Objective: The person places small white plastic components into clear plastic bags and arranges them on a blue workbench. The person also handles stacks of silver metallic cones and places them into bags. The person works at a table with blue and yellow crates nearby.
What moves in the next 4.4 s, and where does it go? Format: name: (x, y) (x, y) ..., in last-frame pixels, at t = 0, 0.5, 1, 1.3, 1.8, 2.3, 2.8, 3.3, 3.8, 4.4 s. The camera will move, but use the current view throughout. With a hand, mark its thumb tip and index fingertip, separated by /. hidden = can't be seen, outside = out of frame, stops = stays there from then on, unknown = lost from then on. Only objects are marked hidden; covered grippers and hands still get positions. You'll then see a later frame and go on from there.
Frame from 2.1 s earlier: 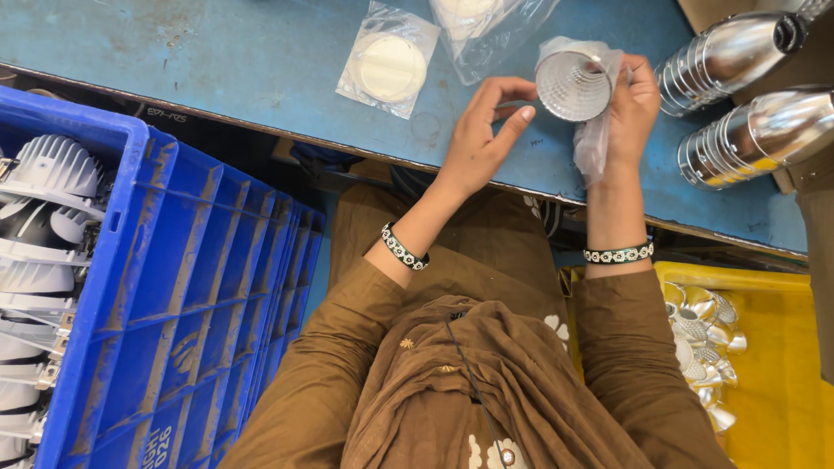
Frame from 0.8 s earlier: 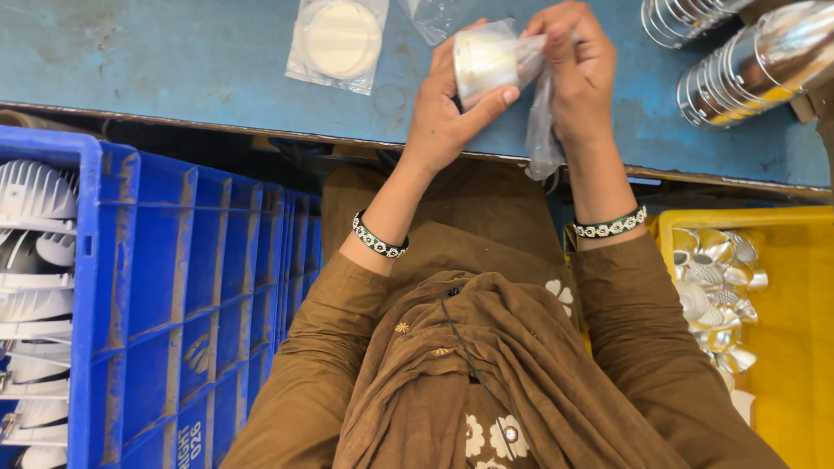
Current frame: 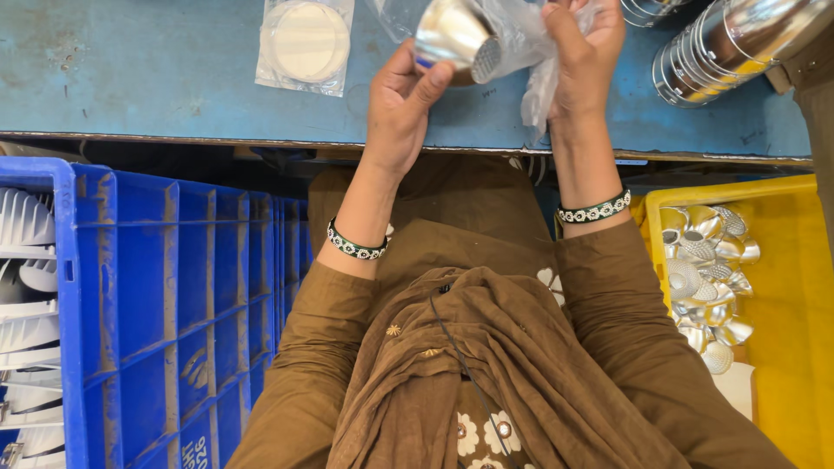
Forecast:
faceted silver cone: (457, 38) (441, 34) outside outside outside outside stops
crumpled clear plastic wrapper: (532, 59) (485, 120) (552, 108) (720, 48) (633, 41) (509, 14) (482, 158) (482, 145) (506, 159) (523, 150)
smooth silver cone: hidden hidden hidden hidden hidden hidden (455, 56) (467, 40) (469, 56) (494, 44)
thin clear plastic wrapper: hidden hidden hidden hidden hidden hidden (446, 73) (460, 53) (457, 84) (483, 67)
left hand: (441, 73)/(448, 54) (426, 67)/(433, 48) (465, 79)/(465, 39) (472, 82)/(469, 43) (474, 84)/(474, 54) (483, 73)/(468, 29) (477, 70)/(469, 26) (461, 60)/(458, 8) (433, 48)/(445, 42) (453, 48)/(458, 44)
right hand: (548, 3)/(576, 4) (466, 77)/(494, 37) (558, 38)/(581, 32) outside outside outside (444, 96)/(448, 57) (458, 87)/(459, 38) (483, 93)/(490, 58) (524, 62)/(494, 31)

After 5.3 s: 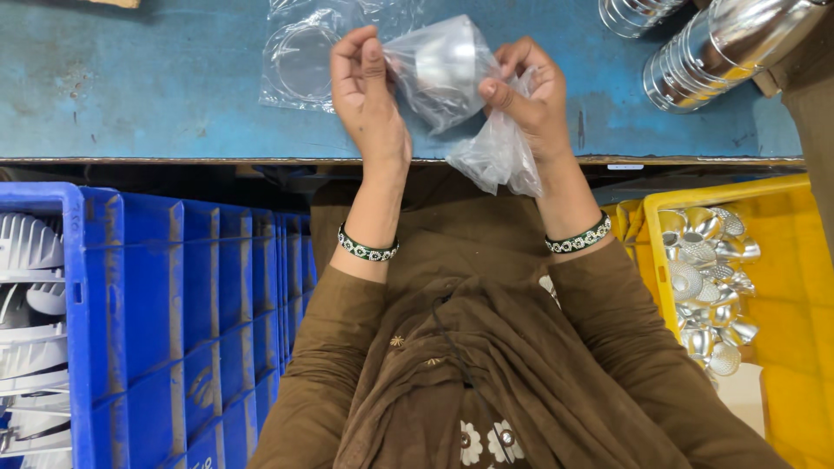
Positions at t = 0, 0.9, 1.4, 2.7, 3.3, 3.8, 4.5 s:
crumpled clear plastic wrapper: (499, 154) (469, 151) (474, 150) (508, 167) (513, 164) (480, 156) (747, 92)
smooth silver cone: (447, 63) (458, 84) (465, 58) (466, 64) (464, 63) (447, 64) (742, 20)
thin clear plastic wrapper: (430, 78) (448, 95) (457, 66) (432, 45) (391, 49) (404, 120) (427, 120)
left hand: (372, 48)/(373, 35) (428, 64)/(425, 41) (454, 67)/(433, 22) (403, 52)/(401, 45) (338, 46)/(334, 32) (348, 60)/(346, 50) (382, 74)/(382, 57)
right hand: (483, 84)/(507, 77) (471, 80)/(480, 50) (484, 62)/(473, 50) (483, 98)/(476, 48) (491, 87)/(489, 50) (450, 92)/(472, 28) outside

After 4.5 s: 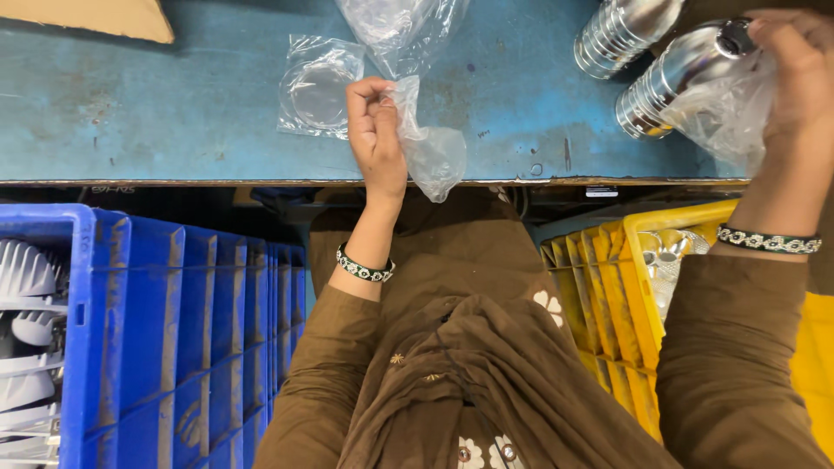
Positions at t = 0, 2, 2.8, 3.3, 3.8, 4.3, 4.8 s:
smooth silver cone: (714, 55) (735, 42) stops
smooth silver cone: hidden outside outside outside (487, 8) (475, 86) (486, 80)
small clear plastic wrapper: hidden outside outside outside (483, 3) (472, 73) (487, 73)
large clear plastic bag of parts: (404, 29) hidden outside (397, 24) stops
right hand: (765, 30)/(764, 22) (475, 101)/(471, 88) (465, 108)/(467, 92) (470, 103)/(472, 94) (507, 84)/(534, 44) (498, 97)/(513, 80) (522, 91)/(525, 90)

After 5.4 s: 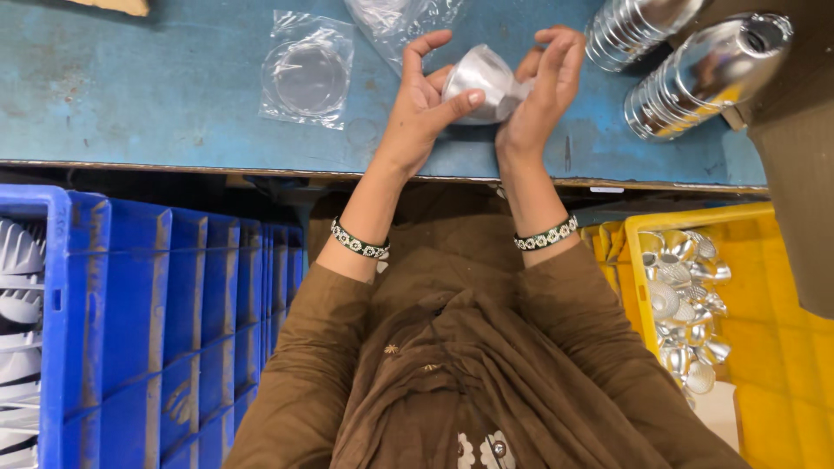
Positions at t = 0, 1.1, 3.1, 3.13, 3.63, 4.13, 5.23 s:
smooth silver cone: (480, 86) (446, 57) hidden hidden (739, 32) stops
small clear plastic wrapper: (508, 91) (510, 112) outside outside hidden hidden hidden
large clear plastic bag of parts: (401, 26) (401, 26) (401, 26) (401, 26) outside outside outside
left hand: (476, 96)/(446, 36) (424, 69)/(407, 30) (428, 74)/(436, 50) (426, 73)/(433, 48) (382, 47)/(384, 29) (389, 45)/(393, 28) (393, 45)/(388, 21)
right hand: (556, 41)/(543, 41) (523, 72)/(557, 47) (662, 44)/(726, 17) (627, 37)/(690, 6) outside outside (399, 25)/outside

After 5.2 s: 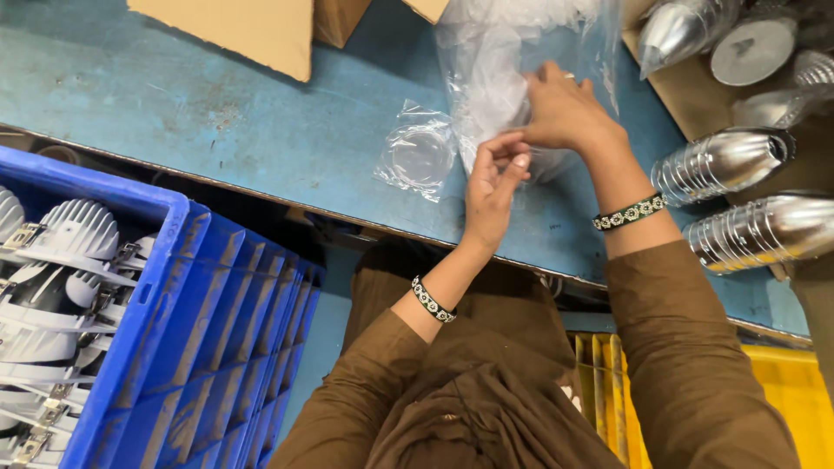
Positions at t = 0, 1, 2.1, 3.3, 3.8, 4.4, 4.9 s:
large clear plastic bag of parts: (521, 72) (524, 85) (531, 99) (509, 48) (517, 57) (539, 102) (538, 106)
clear disc in small bag: hidden hidden (658, 145) (629, 213) (632, 209) (630, 205) (603, 216)
left hand: (522, 159)/(520, 138) (492, 160)/(481, 131) (543, 181)/(545, 147) outside outside (520, 183)/(525, 107) (537, 170)/(536, 103)
right hand: (516, 137)/(518, 75) (521, 150)/(541, 105) (642, 160)/(664, 145) (642, 215)/(655, 201) (643, 212)/(655, 198) (646, 212)/(676, 191) (611, 213)/(653, 191)

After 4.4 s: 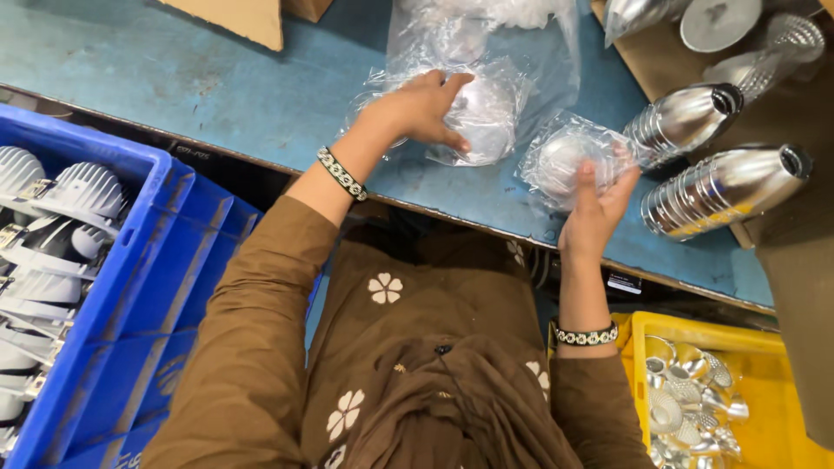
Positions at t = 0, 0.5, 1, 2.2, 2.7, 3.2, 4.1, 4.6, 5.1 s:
clear disc in small bag: (573, 160) (553, 174) (558, 157) stops
clear disc in small bag: hidden hidden (477, 115) (513, 116) (536, 124) (530, 127) (511, 97) (515, 99) (495, 108)
left hand: (470, 145)/(472, 71) (490, 134)/(484, 67) (470, 97)/(462, 77) (496, 130)/(485, 124) (516, 143)/(498, 132) (517, 153)/(507, 110) (484, 124)/(491, 104) (465, 113)/(491, 99) (472, 120)/(485, 99)
right hand: (585, 163)/(617, 143) (557, 170)/(599, 147) (570, 149)/(609, 126) (586, 150)/(587, 146) (556, 156)/(558, 151) (563, 131)/(555, 112) (538, 66)/(537, 64) (525, 58)/(531, 59) (512, 45)/(516, 64)

